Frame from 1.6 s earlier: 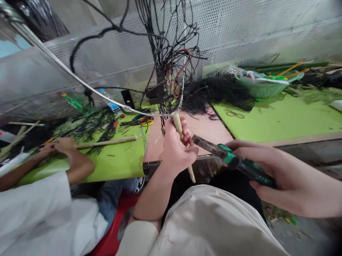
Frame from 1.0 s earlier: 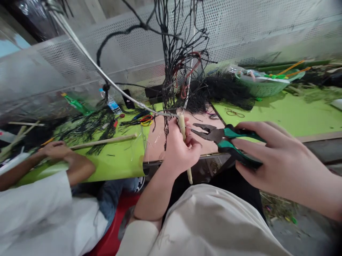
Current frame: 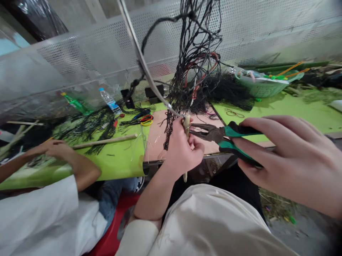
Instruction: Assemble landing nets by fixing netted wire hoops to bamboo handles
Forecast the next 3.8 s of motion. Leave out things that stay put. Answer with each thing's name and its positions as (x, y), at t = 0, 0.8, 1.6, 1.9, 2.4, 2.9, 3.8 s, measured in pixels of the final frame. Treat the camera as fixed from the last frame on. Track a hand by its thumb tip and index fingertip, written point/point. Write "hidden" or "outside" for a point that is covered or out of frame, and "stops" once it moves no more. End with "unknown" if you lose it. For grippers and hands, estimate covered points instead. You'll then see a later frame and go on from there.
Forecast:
landing net with wire hoop and bamboo handle: (186, 119) (187, 120) (188, 122) (187, 120) (174, 107) (181, 106) (190, 107)
green and black pliers: (227, 137) (226, 137) (225, 137) (225, 136) (221, 122) (206, 125) (210, 124)
left hand: (196, 143)/(192, 122) (195, 142)/(192, 122) (196, 142)/(192, 123) (197, 143)/(192, 122) (188, 133)/(182, 116) (181, 109)/(186, 112) (191, 114)/(194, 114)
right hand: (243, 153)/(236, 145) (242, 153)/(237, 147) (241, 152)/(236, 151) (241, 153)/(237, 151) (228, 137)/(223, 131) (212, 135)/(208, 132) (213, 137)/(213, 131)

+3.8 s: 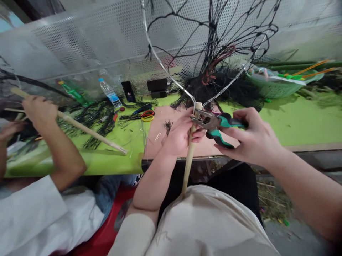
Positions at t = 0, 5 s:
landing net with wire hoop and bamboo handle: (198, 106) (196, 93)
green and black pliers: (217, 126) (210, 109)
left hand: (199, 114)/(201, 113) (198, 90)/(199, 98)
right hand: (220, 141)/(220, 134) (198, 113)/(197, 109)

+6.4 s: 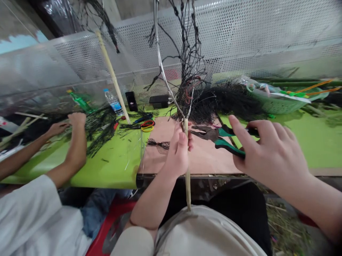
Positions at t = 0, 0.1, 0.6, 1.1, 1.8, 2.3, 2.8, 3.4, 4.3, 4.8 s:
landing net with wire hoop and bamboo handle: (185, 122) (186, 122) (187, 124) hidden hidden (195, 129) (184, 124) (185, 128) stops
green and black pliers: (221, 137) (221, 137) (222, 139) (225, 143) (248, 154) (248, 171) (242, 183) (242, 150) (243, 147) (243, 146)
right hand: (239, 145)/(230, 119) (240, 146)/(230, 120) (244, 146)/(232, 121) (246, 154)/(236, 131) (271, 175)/(244, 148) (315, 227)/(234, 198) (294, 206)/(239, 174) (272, 168)/(258, 162) (279, 161)/(258, 162) (271, 159)/(268, 162)

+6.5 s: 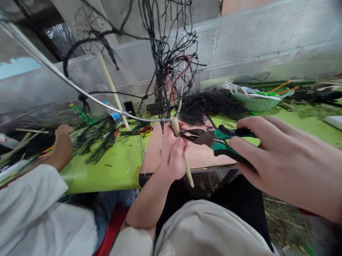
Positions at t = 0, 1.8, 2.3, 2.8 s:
green and black pliers: (220, 141) (222, 138) (221, 146) (228, 157)
left hand: (180, 135)/(181, 126) (182, 133)/(185, 127) (188, 142)/(183, 128) (190, 149)/(186, 132)
right hand: (240, 153)/(236, 151) (243, 154)/(241, 152) (241, 161)/(240, 163) (254, 176)/(242, 177)

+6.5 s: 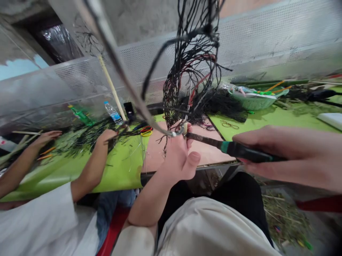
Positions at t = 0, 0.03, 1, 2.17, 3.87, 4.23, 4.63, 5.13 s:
landing net with wire hoop and bamboo handle: (184, 129) (184, 128) (186, 123) (186, 122) (186, 131) (182, 137) (176, 131) (180, 130)
green and black pliers: (229, 148) (229, 148) (230, 156) hidden (225, 149) (225, 164) (217, 161) (214, 144)
left hand: (192, 157)/(193, 127) (192, 157)/(193, 127) (206, 152)/(194, 127) (210, 144)/(194, 123) (202, 151)/(193, 132) (183, 146)/(190, 136) (177, 135)/(186, 134) (179, 134)/(189, 133)
right hand: (239, 161)/(235, 160) (239, 161)/(235, 160) (245, 174)/(238, 172) unknown

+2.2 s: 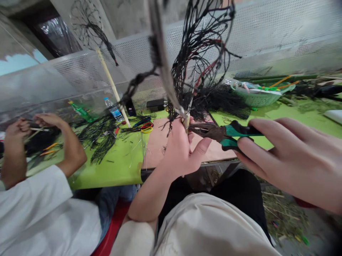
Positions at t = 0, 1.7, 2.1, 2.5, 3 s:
landing net with wire hoop and bamboo handle: (186, 119) (187, 128) (183, 134) (176, 128) (181, 126)
green and black pliers: hidden (227, 146) (227, 162) (218, 159) (215, 141)
left hand: (211, 141)/(195, 120) (203, 148)/(194, 128) (184, 143)/(190, 133) (177, 132)/(186, 131) (179, 131)/(189, 130)

